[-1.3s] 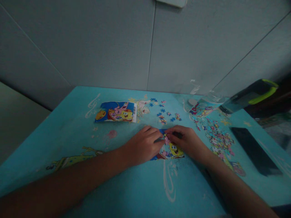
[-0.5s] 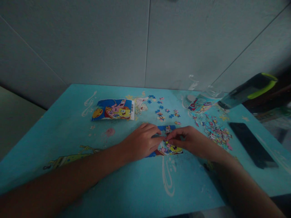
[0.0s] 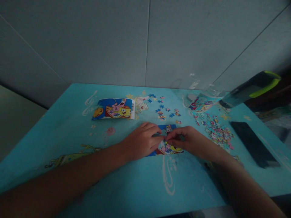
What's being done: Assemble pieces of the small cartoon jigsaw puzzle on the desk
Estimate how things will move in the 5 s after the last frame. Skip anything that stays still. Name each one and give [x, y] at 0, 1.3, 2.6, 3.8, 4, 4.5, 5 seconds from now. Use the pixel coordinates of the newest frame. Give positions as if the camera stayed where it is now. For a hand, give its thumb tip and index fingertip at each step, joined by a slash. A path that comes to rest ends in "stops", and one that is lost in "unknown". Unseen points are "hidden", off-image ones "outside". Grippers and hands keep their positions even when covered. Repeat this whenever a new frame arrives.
pink patterned puzzle piece: [165, 139] [176, 121] [176, 115] [173, 130] [173, 130] [173, 131] [174, 133]
right hand: [169, 142]/[166, 143] [179, 122]/[177, 122] [179, 113]/[178, 114] [176, 132]/[174, 133] [175, 133]/[172, 133] [174, 134]/[173, 134] [176, 133]/[176, 134]

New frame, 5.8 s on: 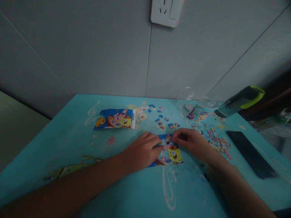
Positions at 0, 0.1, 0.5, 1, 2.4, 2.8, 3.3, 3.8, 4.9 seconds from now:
left hand: [162, 153]/[164, 150] [162, 153]/[164, 150] [162, 153]/[164, 149] [162, 151]/[164, 149] [162, 152]/[152, 151] [150, 154]/[146, 152] [154, 191]/[162, 169] [160, 194]/[165, 169] unknown
right hand: [173, 139]/[173, 141] [173, 138]/[174, 140] [172, 138]/[173, 140] [173, 137]/[174, 139] [174, 129]/[173, 130] [175, 129]/[174, 130] [175, 129]/[174, 129] [177, 127]/[175, 127] [176, 131]/[174, 127]

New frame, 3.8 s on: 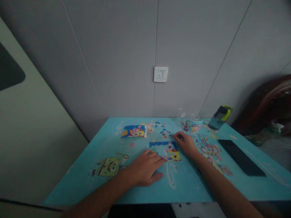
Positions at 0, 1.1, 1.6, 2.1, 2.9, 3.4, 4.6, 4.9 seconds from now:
blue puzzle piece: [157, 123] [157, 123] [157, 123] [157, 123] [158, 122] [161, 130] [145, 143] [145, 144]
right hand: [175, 136]/[175, 137] [174, 138]/[173, 136] [174, 143]/[172, 139] [174, 143]/[170, 140] [155, 123]/[156, 122] [160, 130]/[162, 130] [163, 134]/[165, 133] [163, 133]/[164, 132]

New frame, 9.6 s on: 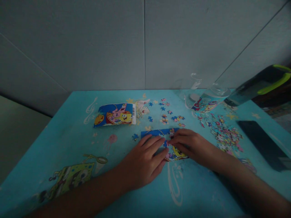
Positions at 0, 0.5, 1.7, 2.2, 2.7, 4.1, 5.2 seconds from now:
blue and pink puzzle piece: [166, 144] [166, 144] hidden [165, 142] [165, 146] [179, 118] [173, 117]
left hand: [164, 162]/[170, 151] [165, 162]/[170, 152] [165, 161]/[170, 147] [165, 162]/[170, 147] [163, 155]/[165, 142] [164, 157]/[168, 152] [164, 158]/[168, 155]
right hand: [174, 145]/[168, 145] [174, 146]/[167, 146] [170, 146]/[165, 142] [170, 144]/[167, 144] [170, 149]/[170, 149] [182, 120]/[181, 119] [173, 151]/[167, 147]

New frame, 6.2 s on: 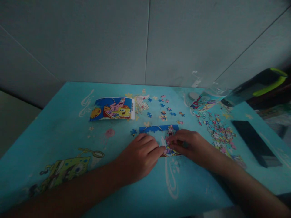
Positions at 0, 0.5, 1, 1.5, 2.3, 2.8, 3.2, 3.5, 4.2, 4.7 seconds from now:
left hand: [162, 153]/[166, 151] [162, 153]/[166, 151] [161, 152]/[167, 148] [160, 152]/[169, 142] [162, 156]/[165, 147] [162, 153]/[162, 148] [163, 154]/[162, 149] [163, 153]/[162, 148] [164, 156]/[168, 148] [164, 160]/[171, 151]
right hand: [171, 146]/[167, 143] [171, 147]/[166, 144] [170, 148]/[165, 146] [166, 154]/[160, 153] [166, 151]/[163, 151] [167, 150]/[163, 150] [179, 130]/[175, 129] [176, 133]/[172, 132] [173, 131]/[170, 130] [169, 133]/[167, 131]

